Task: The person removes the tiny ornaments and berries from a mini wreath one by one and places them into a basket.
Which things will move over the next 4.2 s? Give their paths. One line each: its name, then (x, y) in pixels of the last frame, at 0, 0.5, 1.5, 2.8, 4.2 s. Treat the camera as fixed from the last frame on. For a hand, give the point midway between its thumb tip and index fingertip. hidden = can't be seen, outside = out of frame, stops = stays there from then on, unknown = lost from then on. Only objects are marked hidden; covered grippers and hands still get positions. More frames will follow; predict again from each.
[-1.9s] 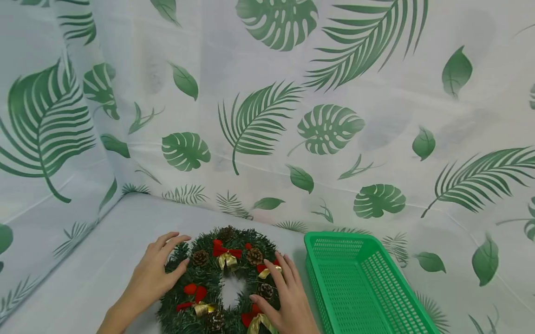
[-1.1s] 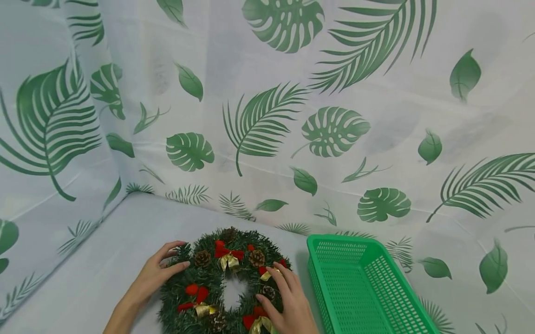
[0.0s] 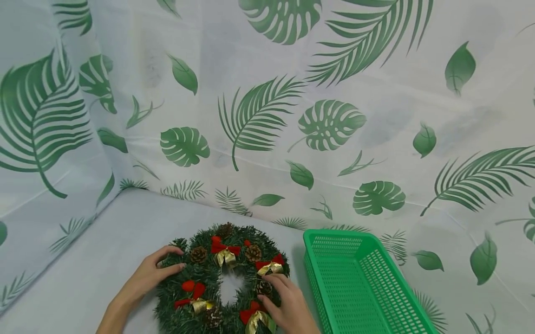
small brown pine cone: (265, 289) (265, 290) (286, 284) (328, 256) (320, 257)
right hand: (268, 285) (268, 288) (291, 282) (334, 255) (321, 258)

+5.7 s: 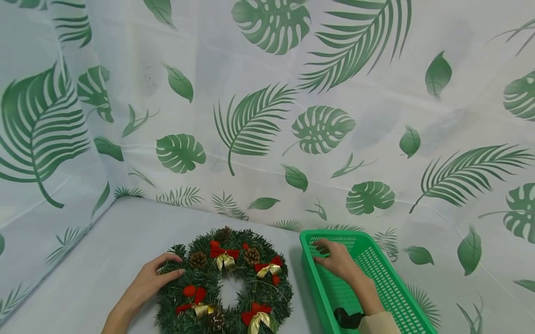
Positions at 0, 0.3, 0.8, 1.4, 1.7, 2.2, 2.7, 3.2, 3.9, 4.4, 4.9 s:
right hand: (322, 251) (322, 248) (324, 247) (316, 246) (309, 247) (296, 248) (286, 252) (277, 252) (264, 249) (260, 246) (256, 244)

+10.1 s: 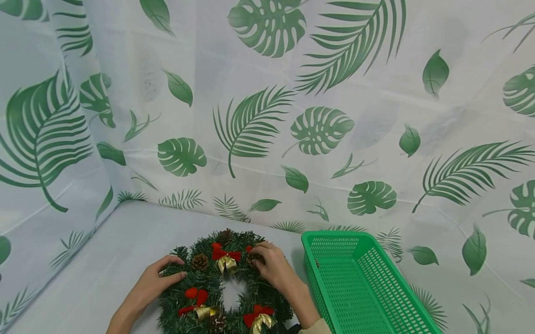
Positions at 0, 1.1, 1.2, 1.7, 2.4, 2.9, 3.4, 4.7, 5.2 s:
small brown pine cone: (254, 259) (259, 255) (260, 254) (265, 248) (277, 249) (292, 247) (311, 249) (329, 260) (326, 263)
right hand: (260, 257) (265, 253) (266, 252) (271, 250) (286, 247) (301, 244) (320, 245) (335, 255) (333, 257)

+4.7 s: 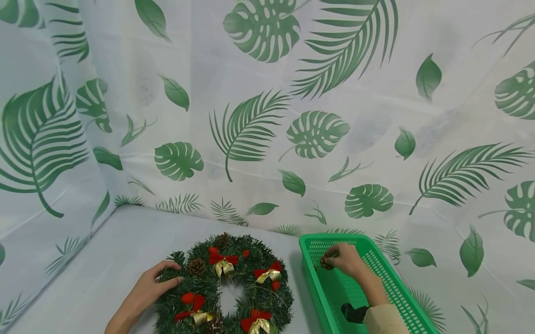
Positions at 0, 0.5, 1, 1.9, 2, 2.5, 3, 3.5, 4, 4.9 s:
right hand: (333, 258) (331, 260) (329, 260) (333, 256) (333, 255) (326, 246) (318, 240) (304, 235) (288, 235) (270, 239)

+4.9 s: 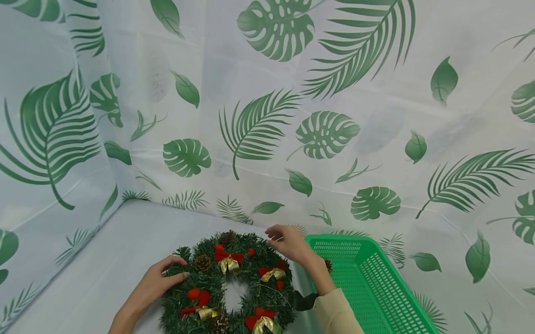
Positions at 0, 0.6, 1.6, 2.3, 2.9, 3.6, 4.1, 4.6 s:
small brown pine cone: (228, 238) (228, 238) (228, 238) (234, 235) (238, 234) (240, 231) (243, 233) (250, 230)
right hand: (275, 238) (260, 235) (243, 234) (237, 234) (238, 233) (241, 231) (244, 231) (252, 229)

